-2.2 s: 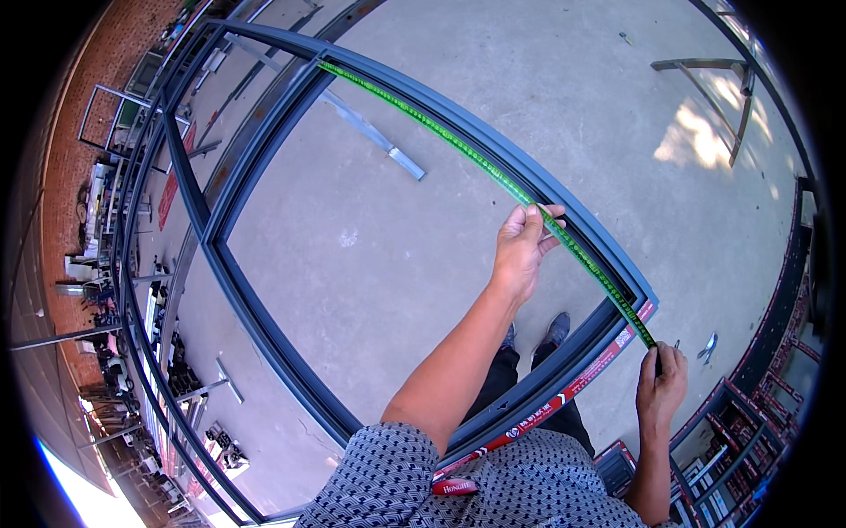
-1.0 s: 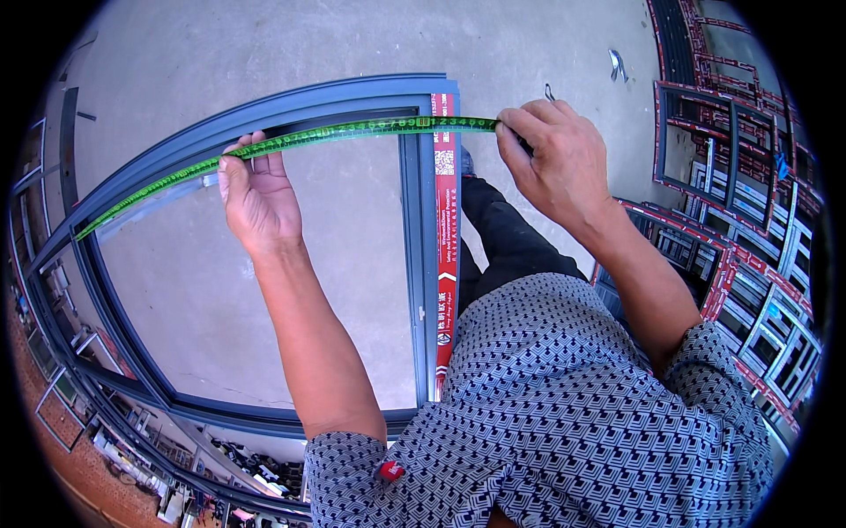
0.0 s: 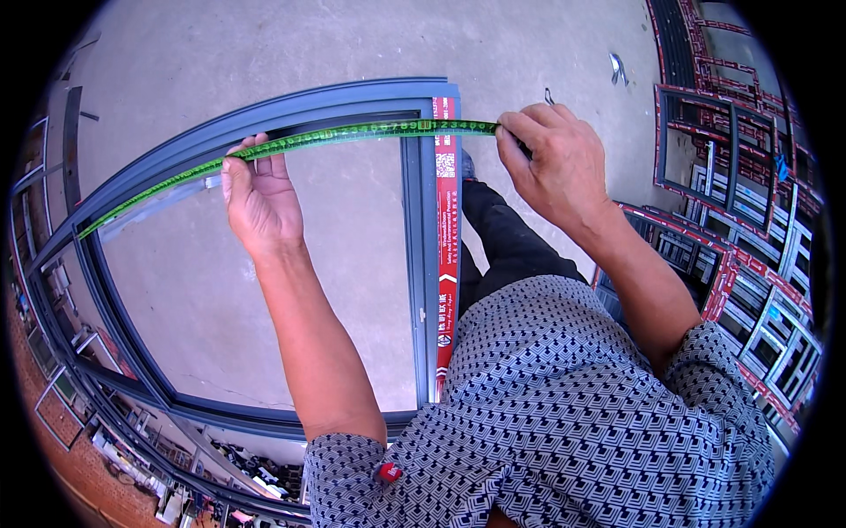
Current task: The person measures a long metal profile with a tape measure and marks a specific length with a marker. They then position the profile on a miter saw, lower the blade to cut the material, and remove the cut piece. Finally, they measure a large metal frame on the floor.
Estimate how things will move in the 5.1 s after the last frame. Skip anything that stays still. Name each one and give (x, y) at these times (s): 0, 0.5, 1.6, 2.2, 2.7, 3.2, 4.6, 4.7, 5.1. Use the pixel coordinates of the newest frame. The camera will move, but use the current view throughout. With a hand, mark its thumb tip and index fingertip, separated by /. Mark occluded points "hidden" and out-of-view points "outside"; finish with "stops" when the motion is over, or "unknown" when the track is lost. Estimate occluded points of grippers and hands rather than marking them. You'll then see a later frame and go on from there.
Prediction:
green tape measure: (311, 139) (289, 141) (252, 122) (260, 213) (278, 321) (315, 412) (412, 468) (421, 466) (419, 475)
left hand: (230, 158)/(237, 148) (244, 179)/(260, 167) (327, 341)/(335, 336) (349, 380)/(337, 382) (370, 356)/(346, 351) (422, 445)/(407, 433) (421, 487)/(407, 490) (418, 489)/(404, 494) (416, 493)/(399, 500)
right hand: (509, 138)/(509, 130) (507, 132)/(509, 125) (494, 96)/(497, 93) (520, 194)/(521, 187) (523, 288)/(523, 276) (489, 390)/(489, 380) (493, 476)/(496, 469) (495, 472)/(497, 466) (506, 477)/(508, 471)

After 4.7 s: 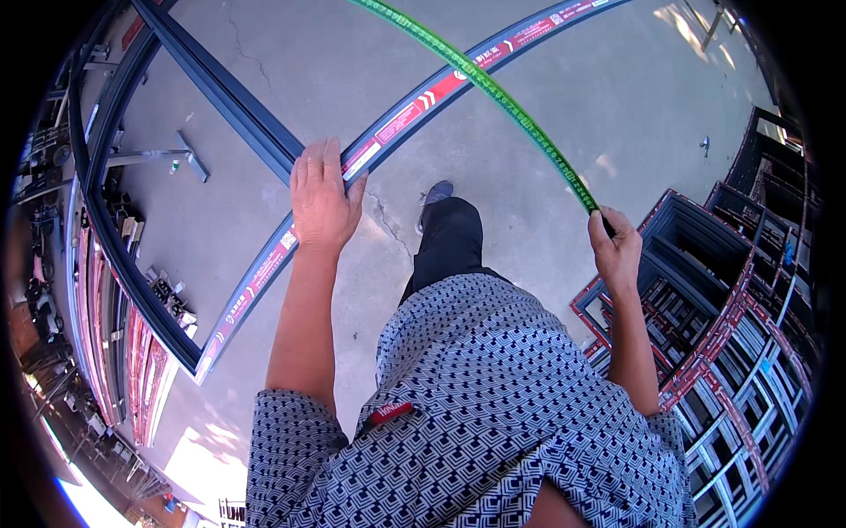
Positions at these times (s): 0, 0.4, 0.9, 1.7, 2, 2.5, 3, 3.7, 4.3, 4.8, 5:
green tape measure: (489, 86) (418, 135) (390, 183) (377, 167) (319, 175) (255, 153) (235, 122) (235, 117) (261, 145) stops
left hand: (360, 176)/(335, 141) (332, 195)/(288, 164) (319, 190)/(297, 163) (347, 244)/(359, 251) (311, 210)/(333, 215) (255, 171)/(267, 178) (238, 121)/(247, 123) (239, 110)/(247, 111) (230, 104)/(239, 104) stops
right hand: (597, 219)/(598, 216) (555, 306)/(559, 300) (498, 325)/(504, 320) (428, 406)/(421, 413) (405, 391)/(406, 395) (381, 346)/(386, 347) (364, 278)/(374, 274) (357, 262)/(365, 261) (361, 254)/(369, 252) stops

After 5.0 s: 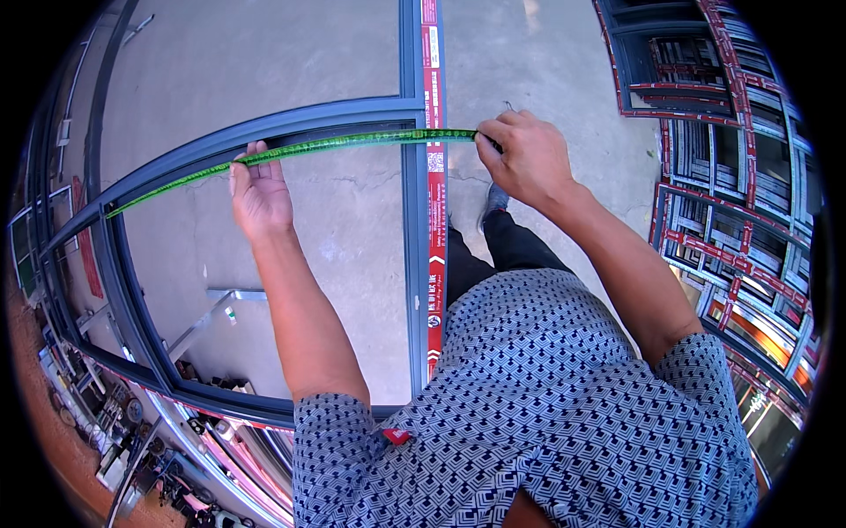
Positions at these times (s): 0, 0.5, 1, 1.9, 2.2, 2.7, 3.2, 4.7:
green tape measure: (309, 145) (302, 147) (310, 154) (317, 158) (314, 155) (296, 170) (228, 174) hidden
left hand: (236, 162)/(242, 155) (235, 165)/(243, 157) (232, 172)/(239, 165) (226, 178)/(234, 170) (226, 177)/(234, 169) (226, 189)/(236, 179) (230, 206)/(245, 193) unknown
right hand: (487, 138)/(490, 138) (487, 141)/(489, 141) (487, 150)/(490, 147) (490, 158)/(492, 154) (494, 157)/(494, 151) (494, 166)/(498, 165) (503, 181)/(507, 180) outside

